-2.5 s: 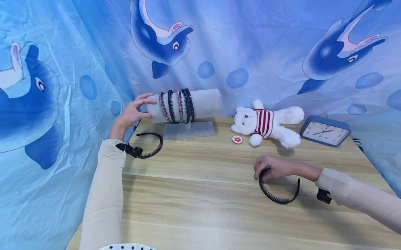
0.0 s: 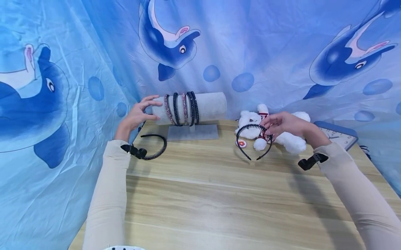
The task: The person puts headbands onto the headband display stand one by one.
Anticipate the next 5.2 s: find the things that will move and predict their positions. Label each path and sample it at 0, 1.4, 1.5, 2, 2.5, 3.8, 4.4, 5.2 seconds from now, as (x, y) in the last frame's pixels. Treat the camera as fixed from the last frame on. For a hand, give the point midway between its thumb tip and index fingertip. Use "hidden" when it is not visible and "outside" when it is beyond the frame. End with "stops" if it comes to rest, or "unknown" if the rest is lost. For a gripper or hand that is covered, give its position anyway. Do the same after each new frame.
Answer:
black toothed headband: (250, 126) (243, 96) (243, 96) (237, 96) (230, 99) (225, 101) stops
right hand: (262, 130) (245, 102) (243, 102) (235, 98) (227, 98) (223, 100) stops

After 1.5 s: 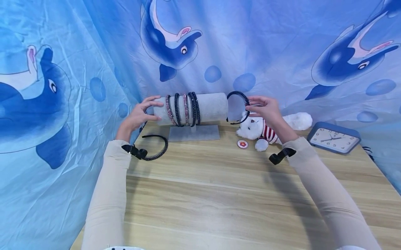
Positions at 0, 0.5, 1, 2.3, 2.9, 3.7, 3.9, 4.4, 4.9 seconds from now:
black toothed headband: (244, 97) (238, 97) (231, 99) (227, 102) (226, 103) (225, 103) (225, 104) (221, 104) (218, 105)
right hand: (245, 102) (237, 98) (229, 99) (224, 100) (223, 100) (222, 101) (222, 100) (218, 101) (214, 100)

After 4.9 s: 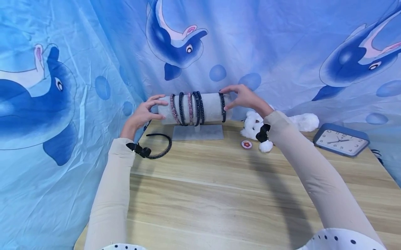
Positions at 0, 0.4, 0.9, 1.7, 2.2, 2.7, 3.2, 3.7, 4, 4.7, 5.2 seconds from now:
black toothed headband: (223, 105) (221, 105) (216, 105) (209, 106) stops
left hand: (161, 111) (161, 111) (161, 111) (161, 111) (161, 111) (162, 110) (149, 110) (157, 133) (161, 138) (164, 141) (158, 142)
right hand: (219, 100) (216, 100) (212, 101) (205, 101) (212, 103) (216, 104) stops

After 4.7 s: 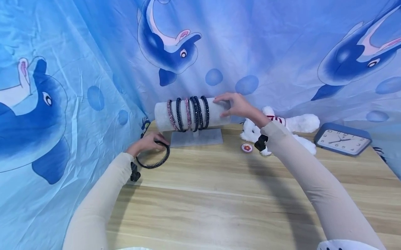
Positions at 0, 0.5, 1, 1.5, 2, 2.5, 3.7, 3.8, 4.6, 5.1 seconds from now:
black toothed headband: (164, 160) (162, 163) (162, 157) (154, 137) (148, 127) (143, 115) (145, 103) (146, 102) (152, 109) (154, 111)
left hand: (162, 148) (155, 149) (142, 146) (136, 138) (134, 130) (132, 120) (137, 108) (139, 108) (147, 112) (149, 113)

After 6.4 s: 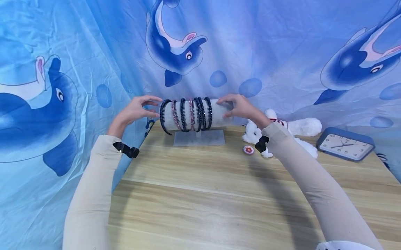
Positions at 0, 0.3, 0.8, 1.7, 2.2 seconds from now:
black toothed headband: (162, 114) (163, 114) (164, 114) (169, 115) (170, 115)
left hand: (156, 108) (157, 108) (158, 110) (163, 111) (165, 111)

